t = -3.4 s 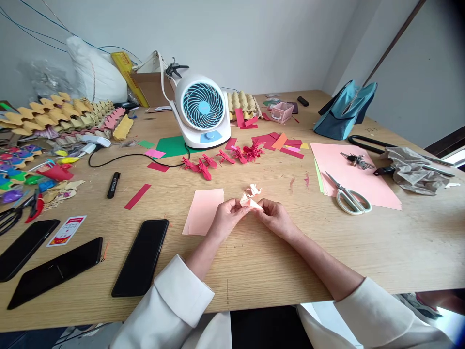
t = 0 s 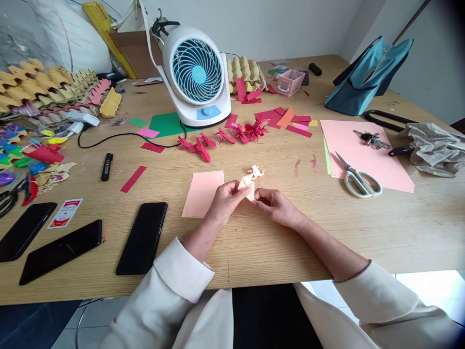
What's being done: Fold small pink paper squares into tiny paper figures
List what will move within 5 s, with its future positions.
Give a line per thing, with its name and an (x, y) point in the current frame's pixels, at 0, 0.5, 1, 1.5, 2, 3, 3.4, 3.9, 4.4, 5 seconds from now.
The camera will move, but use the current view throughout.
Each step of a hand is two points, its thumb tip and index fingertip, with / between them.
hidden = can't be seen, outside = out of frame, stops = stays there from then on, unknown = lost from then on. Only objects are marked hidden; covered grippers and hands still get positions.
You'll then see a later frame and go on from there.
small folded pink paper: (247, 187) (247, 186) (256, 195) (254, 202) (256, 190) (252, 209) stops
left hand: (253, 188)/(247, 195) (251, 187)/(247, 196) (260, 198)/(253, 205) (256, 194)/(249, 207) (256, 192)/(255, 195) (245, 208)/(250, 209) (249, 212)/(255, 212) (249, 219)/(258, 214) (250, 223)/(259, 211) (253, 210)/(254, 212)
right hand: (250, 202)/(257, 207) (249, 203)/(257, 208) (261, 190)/(255, 181) (259, 198)/(259, 196) (257, 191)/(259, 193) (258, 204)/(256, 208) (257, 206)/(257, 210) (260, 211)/(260, 213) (262, 211)/(260, 215) (259, 208)/(260, 213)

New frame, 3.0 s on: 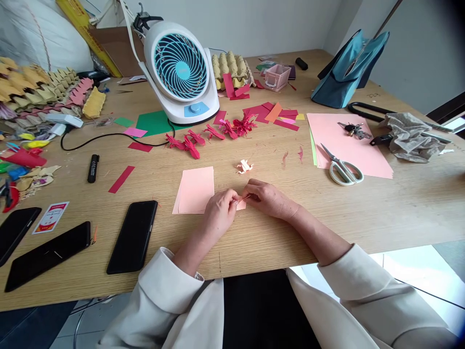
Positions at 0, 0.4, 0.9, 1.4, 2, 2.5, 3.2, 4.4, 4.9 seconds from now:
left hand: (234, 202)/(239, 202) (238, 205)/(244, 205) (239, 212)/(247, 207) (240, 216)/(248, 204) (242, 203)/(244, 205) (238, 201)/(242, 204) (240, 201)/(241, 204) (242, 200)/(240, 203) (236, 205)/(240, 205)
right hand: (247, 198)/(245, 202) (245, 199)/(246, 203) (249, 204)/(249, 206) (251, 204)/(249, 208) (248, 201)/(250, 205) (248, 197)/(251, 202) (249, 195)/(252, 201) (257, 208)/(242, 202) (256, 205)/(243, 202)

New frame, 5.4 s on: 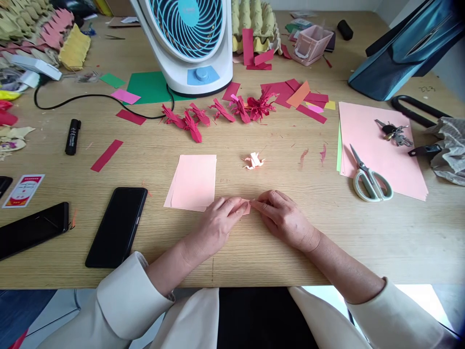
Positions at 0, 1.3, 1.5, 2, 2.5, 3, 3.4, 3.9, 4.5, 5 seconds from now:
small folded pink paper: (246, 207) (248, 206) (248, 204) (248, 206) (243, 207) (238, 196) (249, 182) (253, 185) stops
left hand: (236, 216)/(252, 206) (241, 227)/(250, 207) (243, 228)/(251, 206) (248, 220)/(252, 203) (247, 205)/(244, 207) (245, 200)/(237, 202) (255, 174)/(248, 181) (256, 174)/(252, 180) (259, 177)/(256, 180) (253, 176)/(249, 182)
right hand: (263, 210)/(247, 205) (260, 213)/(249, 203) (260, 212)/(254, 198) (274, 203)/(263, 195) (274, 201)/(266, 195) (244, 201)/(239, 198) (252, 179)/(251, 183) (250, 184)/(254, 189) (255, 183)/(260, 190) (315, 160)/(314, 160)

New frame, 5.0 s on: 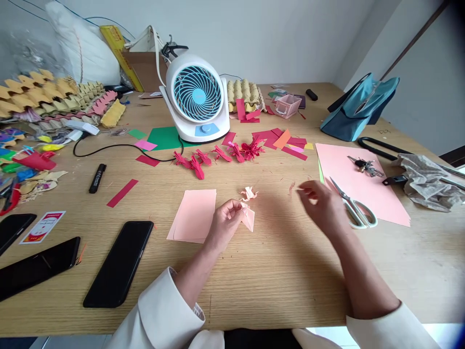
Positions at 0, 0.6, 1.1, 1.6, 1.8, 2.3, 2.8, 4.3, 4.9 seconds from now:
small folded pink paper: (248, 217) (245, 214) (241, 217) (239, 225) (239, 226) (244, 220) (253, 227) (252, 225) (237, 208)
white-handled scissors: (352, 206) (349, 202) (278, 213) (267, 235) (266, 235) (270, 219) (271, 210) (280, 208) (268, 226)
left hand: (247, 208)/(244, 213) (246, 205)/(244, 208) (245, 206)/(243, 212) (243, 210)/(239, 217) (242, 211)/(237, 218) (245, 207)/(247, 213) (260, 217)/(259, 220) (260, 222)/(262, 221) (241, 209)/(241, 212)
right hand: (299, 192)/(299, 192) (344, 204)/(356, 211) (272, 223)/(272, 223) (263, 246)/(262, 248) (261, 246)/(263, 248) (263, 227)/(261, 227) (257, 225)/(263, 217) (261, 226)/(268, 213) (263, 233)/(264, 237)

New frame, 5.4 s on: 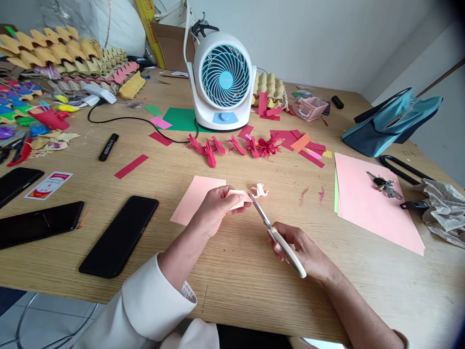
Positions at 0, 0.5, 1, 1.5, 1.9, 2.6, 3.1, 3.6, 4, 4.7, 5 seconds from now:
white-handled scissors: (276, 235) (275, 236) (274, 235) (273, 236) (273, 233) (335, 198) (327, 200) (280, 237) stops
right hand: (268, 245)/(275, 248) (266, 245)/(275, 249) (267, 245)/(275, 249) (265, 244)/(276, 250) (265, 241)/(273, 248) (328, 207)/(337, 216) (321, 206)/(321, 205) (275, 249)/(282, 253) stops

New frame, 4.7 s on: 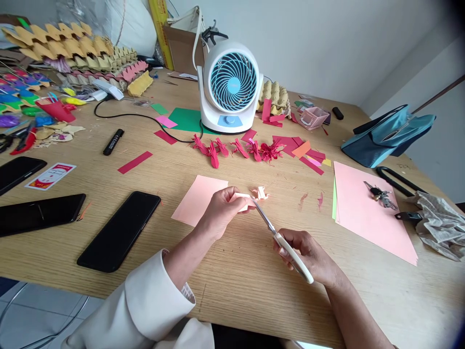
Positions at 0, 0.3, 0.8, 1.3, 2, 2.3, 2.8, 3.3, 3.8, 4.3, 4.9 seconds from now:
small folded pink paper: (246, 201) (246, 200) (247, 200) (251, 200) (255, 203) (261, 212) (262, 217) (260, 211) (261, 212) (263, 218) (263, 220)
white-handled scissors: (280, 238) (279, 237) (283, 231) (287, 231) (344, 213) (357, 225) stops
left hand: (253, 200)/(244, 204) (252, 200)/(244, 204) (254, 199)/(247, 204) (256, 199)/(254, 203) (261, 203)/(253, 209) (265, 212)/(262, 217) (270, 220)/(266, 225) (267, 210)/(264, 213) (264, 206)/(262, 205) (267, 214)/(264, 217) (272, 216)/(266, 214)
right hand: (274, 249)/(280, 256) (273, 247)/(281, 256) (276, 238)/(278, 245) (281, 240)/(281, 241) (339, 219)/(350, 227) (313, 211)/(307, 212) (272, 217)/(273, 225) (278, 206)/(272, 204) (272, 211)/(271, 212) (272, 214)/(271, 217) (269, 211)/(269, 215)

